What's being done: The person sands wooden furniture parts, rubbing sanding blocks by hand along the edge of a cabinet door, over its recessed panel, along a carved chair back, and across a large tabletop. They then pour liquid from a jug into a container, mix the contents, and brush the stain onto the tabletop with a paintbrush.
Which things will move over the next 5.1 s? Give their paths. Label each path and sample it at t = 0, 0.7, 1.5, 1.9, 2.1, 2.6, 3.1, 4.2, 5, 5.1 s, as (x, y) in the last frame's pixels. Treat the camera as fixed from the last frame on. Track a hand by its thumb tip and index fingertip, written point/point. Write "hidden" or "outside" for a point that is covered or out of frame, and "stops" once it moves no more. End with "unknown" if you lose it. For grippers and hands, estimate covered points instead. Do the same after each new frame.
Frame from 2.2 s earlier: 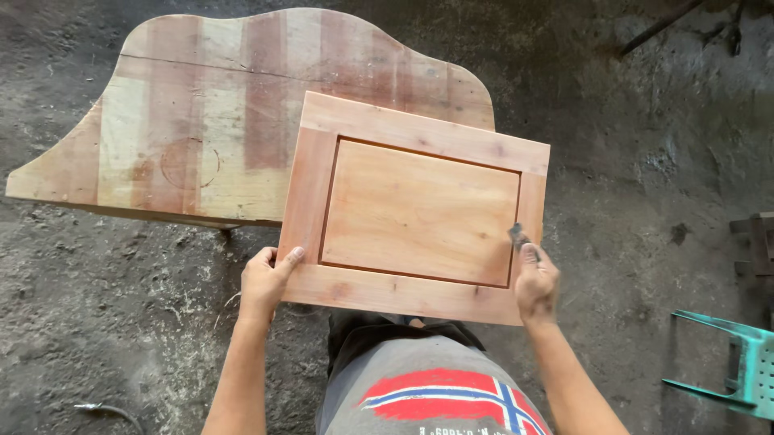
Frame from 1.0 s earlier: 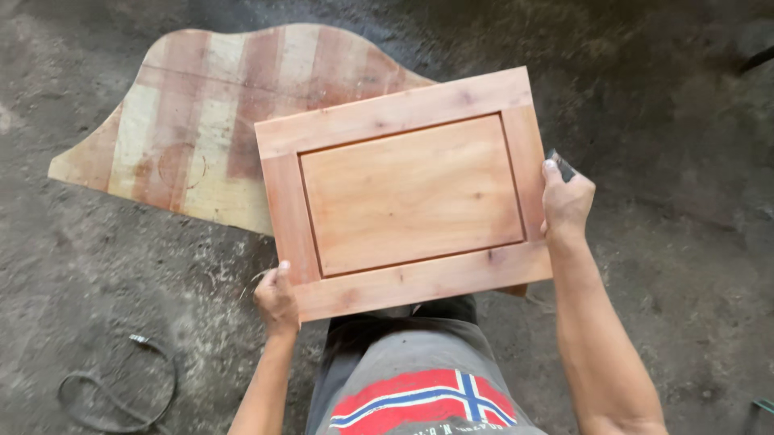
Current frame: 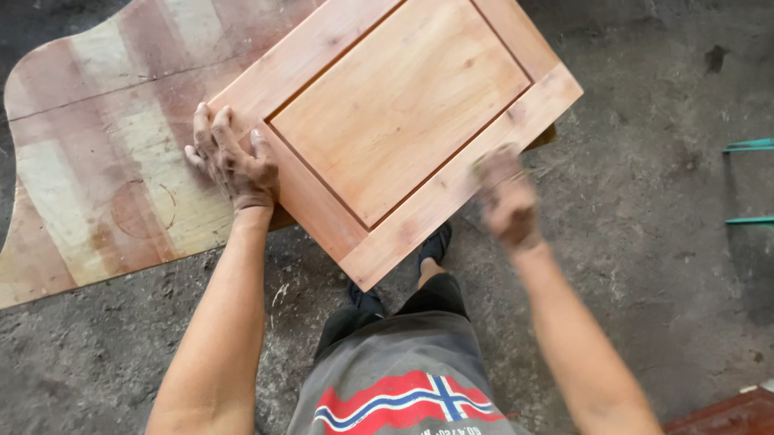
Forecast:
wooden cabinet door with recessed panel: (397, 109) outside (736, 58) (663, 199) (650, 246) (640, 306) (567, 345) (493, 274) (494, 253) (489, 255)
dark and yellow sanding pad: (496, 163) (542, 160) (609, 83) (623, 126) (514, 224) (474, 264) (479, 274) (617, 343) (625, 256) (584, 253)
left hand: (255, 126)/(227, 102) (380, 1)/outside (518, 94)/(502, 53) (468, 226)/(450, 197) (459, 270)/(440, 245) (459, 321)/(435, 300) (422, 363)/(386, 354) (380, 306)/(348, 294) (516, 327)/(520, 282) (508, 328)/(509, 282)
right hand: (482, 180)/(471, 164) (533, 187)/(528, 145) (634, 86)/(625, 62) (624, 133)/(624, 113) (524, 245)/(513, 228) (480, 283)/(464, 263) (485, 281)/(469, 261) (606, 360)/(598, 342) (603, 263)/(605, 245) (561, 267)/(567, 244)

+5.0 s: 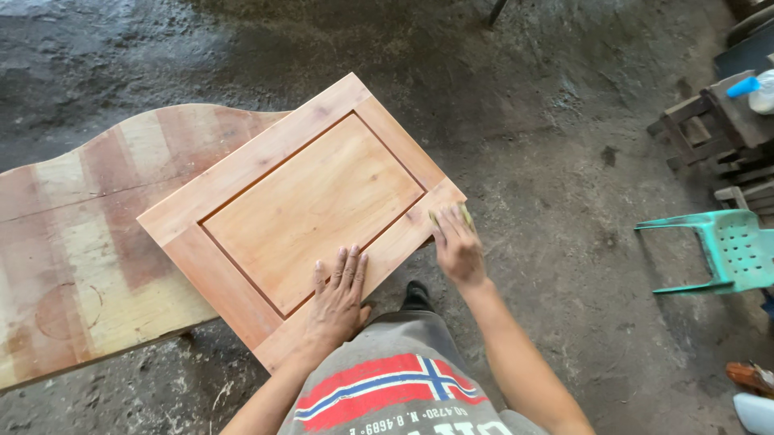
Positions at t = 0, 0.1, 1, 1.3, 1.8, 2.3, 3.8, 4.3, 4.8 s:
wooden cabinet door with recessed panel: (312, 211) (309, 215) (259, 233) (259, 233) (234, 241) (239, 241) (233, 234) (249, 208) (263, 201)
dark and yellow sanding pad: (450, 220) (409, 216) (355, 295) (316, 267) (307, 278) (304, 281) (336, 235) (349, 225) (178, 323)
left hand: (371, 310)/(363, 256) (363, 311)/(352, 256) (368, 289)/(355, 267) (302, 258)/(319, 261) (319, 290)/(323, 267) (325, 291)/(326, 267) (347, 249)/(353, 226) (359, 240)/(360, 214) (193, 312)/(166, 293)
right hand: (432, 227)/(433, 212) (390, 231)/(393, 210) (361, 280)/(359, 282) (356, 221)/(354, 217) (359, 211)/(369, 222) (368, 211)/(374, 222) (369, 198)/(377, 209) (364, 185)/(369, 159) (343, 191)/(342, 157)

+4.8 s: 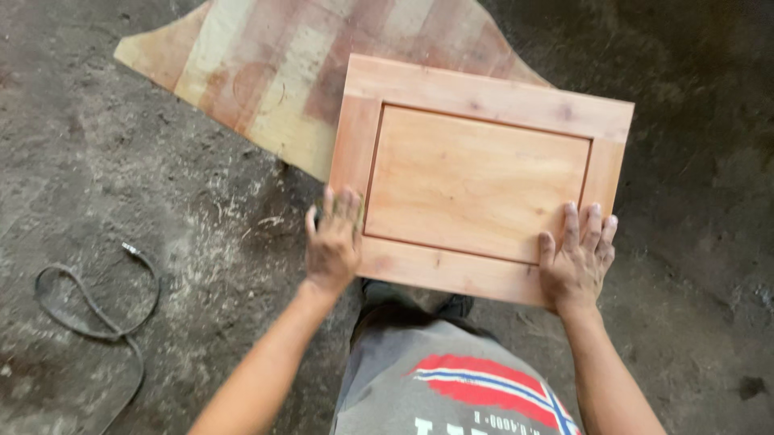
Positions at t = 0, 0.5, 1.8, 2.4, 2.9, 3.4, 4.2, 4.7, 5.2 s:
wooden cabinet door with recessed panel: (476, 184) (480, 182) (473, 165) (457, 131) (468, 136) (468, 136) (466, 128) (469, 132) (476, 132)
dark and yellow sanding pad: (337, 214) (340, 165) (364, 111) (401, 212) (460, 214) (443, 176) (436, 121) (393, 46) (393, 114)
left hand: (352, 216)/(350, 185) (365, 168)/(360, 140) (387, 121)/(384, 93) (393, 211)/(403, 206) (461, 214)/(461, 207) (453, 185)/(443, 176) (363, 73)/(326, 53) (363, 75)/(334, 62) (365, 80)/(342, 69)
right hand: (541, 237)/(571, 208) (548, 232)/(579, 204) (542, 216)/(572, 187) (501, 181)/(518, 151) (470, 215)/(456, 206) (453, 178)/(443, 172) (429, 122)/(433, 124) (382, 44)/(392, 47) (383, 125)/(395, 129)

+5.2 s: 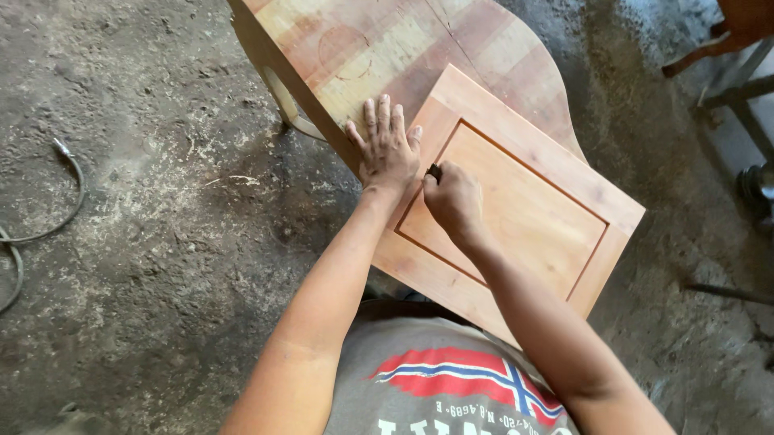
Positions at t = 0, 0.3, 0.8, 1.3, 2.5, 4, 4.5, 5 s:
wooden cabinet door with recessed panel: (499, 220) (503, 226) (498, 226) (496, 228) (488, 237) (469, 216) (527, 255) (679, 275)
dark and yellow sanding pad: (434, 174) (409, 221) (397, 240) (412, 252) (456, 140) (543, 315) (602, 342) (766, 384)
left hand: (418, 126)/(396, 101) (420, 128)/(396, 102) (416, 131)/(393, 105) (411, 134)/(388, 110) (430, 165)/(394, 118) (367, 203)/(337, 202) (413, 261)/(384, 251) (565, 283)/(559, 256)
right hand: (421, 180)/(429, 189) (404, 225)/(407, 223) (418, 256)/(408, 247) (416, 256)/(413, 251) (460, 141)/(462, 140) (544, 311)/(550, 314) (593, 332)/(598, 334) (761, 371)/(768, 376)

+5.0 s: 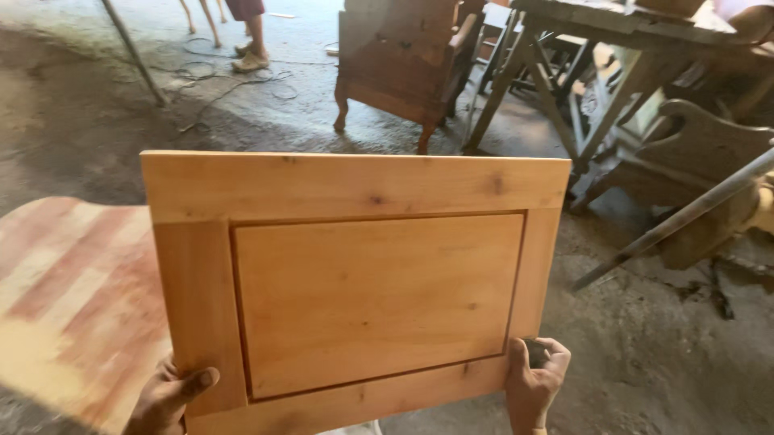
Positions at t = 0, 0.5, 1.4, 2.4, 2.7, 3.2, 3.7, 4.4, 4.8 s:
wooden cabinet door with recessed panel: (377, 302) (399, 243) (274, 140) (261, 29) outside outside outside outside outside
dark and yellow sanding pad: (536, 353) (509, 272) (439, 119) hidden hidden outside outside outside (393, 63)
left hand: (209, 376)/(225, 351) (305, 257)/(303, 248) (263, 134)/(253, 137) (252, 13)/(248, 11) outside outside outside outside outside
right hand: (518, 343)/(537, 343) (496, 262)/(500, 270) (435, 122)/(443, 113) outside outside outside outside outside (405, 63)/(400, 67)

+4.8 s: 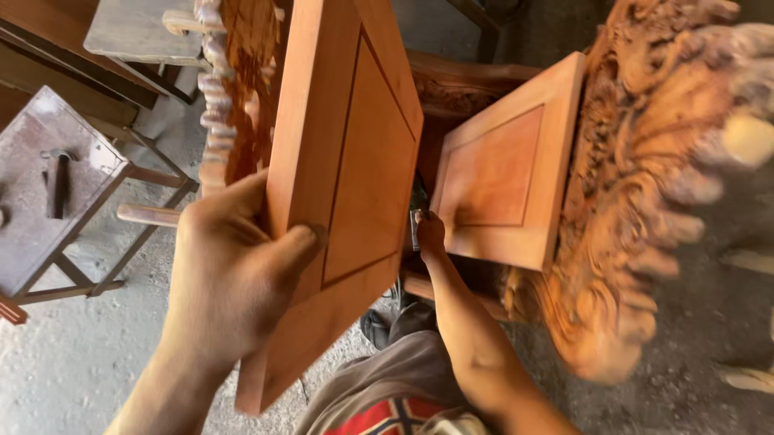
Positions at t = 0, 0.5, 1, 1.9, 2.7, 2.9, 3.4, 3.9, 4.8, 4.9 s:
wooden cabinet door with recessed panel: (357, 175) (366, 97) (407, 94) (435, 140) (478, 161) stops
dark and yellow sanding pad: (415, 230) hidden hidden hidden (430, 264) (410, 263) (262, 385) (239, 420) outside outside
green corded electric drill: (420, 193) (401, 188) (399, 176) (393, 147) (368, 194) stops
left hand: (306, 233)/(316, 207) (377, 134)/(381, 72) (398, 134)/(400, 94) (435, 162)/(434, 141) (320, 295)/(308, 308) (227, 354)/(226, 359) (254, 397)/(237, 370) (259, 430)/(236, 401) outside outside
right hand: (418, 206)/(418, 216) (403, 183)/(407, 189) (384, 206)/(390, 205) (422, 176)/(420, 159) (427, 261)/(427, 261) (403, 267)/(412, 257) (268, 393)/(269, 376) (241, 429)/(245, 408) outside outside

